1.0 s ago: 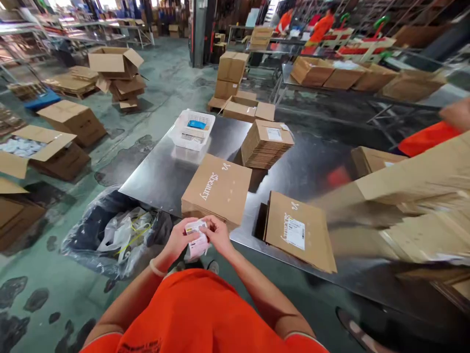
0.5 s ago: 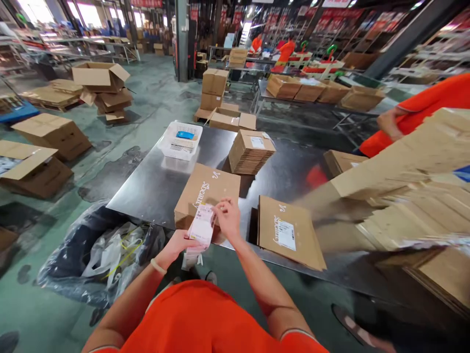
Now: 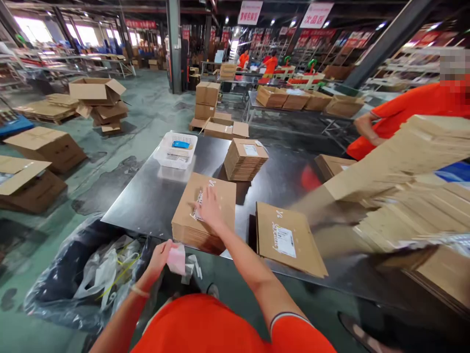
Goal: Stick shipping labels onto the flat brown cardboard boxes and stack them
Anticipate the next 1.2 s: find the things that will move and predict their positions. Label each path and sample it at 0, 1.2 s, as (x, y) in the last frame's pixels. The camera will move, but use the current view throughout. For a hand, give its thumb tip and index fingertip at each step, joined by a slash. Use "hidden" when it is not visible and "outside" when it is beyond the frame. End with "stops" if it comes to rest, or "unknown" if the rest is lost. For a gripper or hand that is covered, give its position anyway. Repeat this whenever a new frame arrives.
white shipping label: (199, 205) (280, 244)
left hand: (176, 240)/(176, 249) (170, 230)/(167, 228)
right hand: (196, 203)/(204, 187) (193, 261)/(193, 256)

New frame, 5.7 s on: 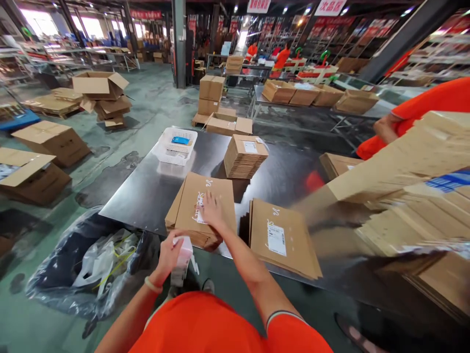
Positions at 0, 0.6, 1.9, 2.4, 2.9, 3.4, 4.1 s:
bunch of pink-white shipping labels: (183, 251) (197, 253) (189, 238) (171, 244) (188, 253) (174, 248) (179, 252)
flat brown cardboard box: (206, 205) (281, 228) (279, 231) (279, 231) (279, 231) hidden hidden
flat brown cardboard box: hidden (199, 205) (199, 205) (199, 205) (232, 217) (277, 233) (277, 233)
white shipping label: (201, 208) (280, 232) (276, 231) (276, 231) hidden hidden hidden
white shipping label: hidden hidden (193, 216) (200, 203) (232, 216) (275, 234) (275, 234)
left hand: (184, 240)/(184, 240) (202, 259)/(202, 244) (190, 252)/(191, 247) (170, 231)/(170, 232) (192, 247)/(194, 241) (171, 232)/(169, 222) (186, 250)/(184, 240)
right hand: (201, 207)/(207, 195) (303, 235)/(306, 232) (202, 209)/(203, 211) (190, 204)/(198, 191) unknown

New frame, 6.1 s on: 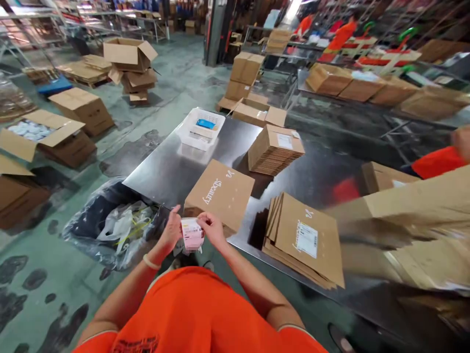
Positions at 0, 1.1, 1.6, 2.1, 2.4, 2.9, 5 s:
bunch of pink-white shipping labels: (192, 233) (202, 223) (194, 222) (186, 221) (203, 237) (198, 227) (209, 236)
flat brown cardboard box: (220, 194) (220, 194) (220, 194) (222, 194) (274, 211) (313, 233) hidden
flat brown cardboard box: hidden hidden hidden hidden (223, 193) (223, 193) (316, 229)
white shipping label: hidden (203, 213) (218, 193) (220, 194) (275, 216) (308, 232) hidden
left hand: (185, 215)/(184, 210) (207, 222)/(205, 212) unknown
right hand: (196, 222)/(197, 220) (205, 218)/(205, 221) (231, 186)/(230, 186) (234, 193)/(246, 190) (309, 232)/(304, 229) (200, 237)/(203, 238) (319, 230)/(327, 228)

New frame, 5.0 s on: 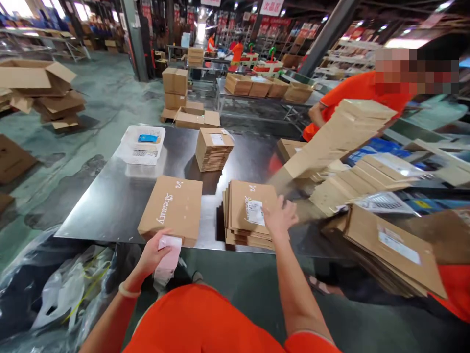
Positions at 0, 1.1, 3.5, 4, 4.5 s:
bunch of pink-white shipping labels: (168, 255) (157, 249) (150, 256) (162, 257) (147, 247)
white shipping label: hidden (159, 242) (254, 212) stops
white shipping label: hidden hidden (139, 251) (167, 215) (170, 209)
left hand: (174, 246)/(172, 230) (161, 252)/(161, 241) (156, 254)/(154, 244) (169, 251)/(170, 248) (149, 230)/(147, 226)
right hand: (257, 206)/(262, 202) (163, 247)/(160, 250) (152, 249)/(155, 247) (181, 198)/(181, 199) (177, 205)/(187, 195)

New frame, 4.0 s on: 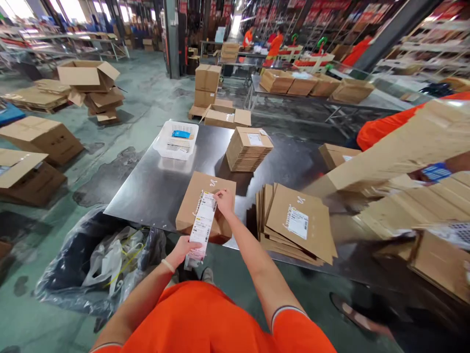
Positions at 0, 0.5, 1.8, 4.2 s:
bunch of pink-white shipping labels: (196, 250) (183, 238) (189, 249) (184, 243)
white shipping label: (205, 211) (207, 205) (288, 223) hidden
left hand: (204, 246)/(202, 243) (185, 223)/(183, 218) (196, 248)/(190, 237) (171, 225)/(169, 225)
right hand: (215, 196)/(215, 197) (210, 202)/(220, 194) (190, 238)/(192, 236) (190, 247)/(191, 238)

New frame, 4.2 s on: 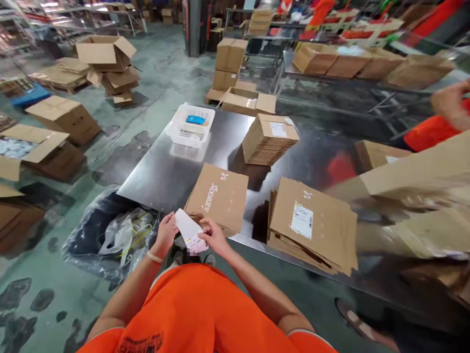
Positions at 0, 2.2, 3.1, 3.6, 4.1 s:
bunch of pink-white shipping labels: (190, 231) hidden (201, 233) (191, 242) (198, 233)
flat brown cardboard box: (218, 196) (268, 194) (325, 222) stops
right hand: (196, 236)/(197, 227) (294, 213)/(292, 216) (238, 222)/(237, 213) (194, 237)/(193, 228) unknown

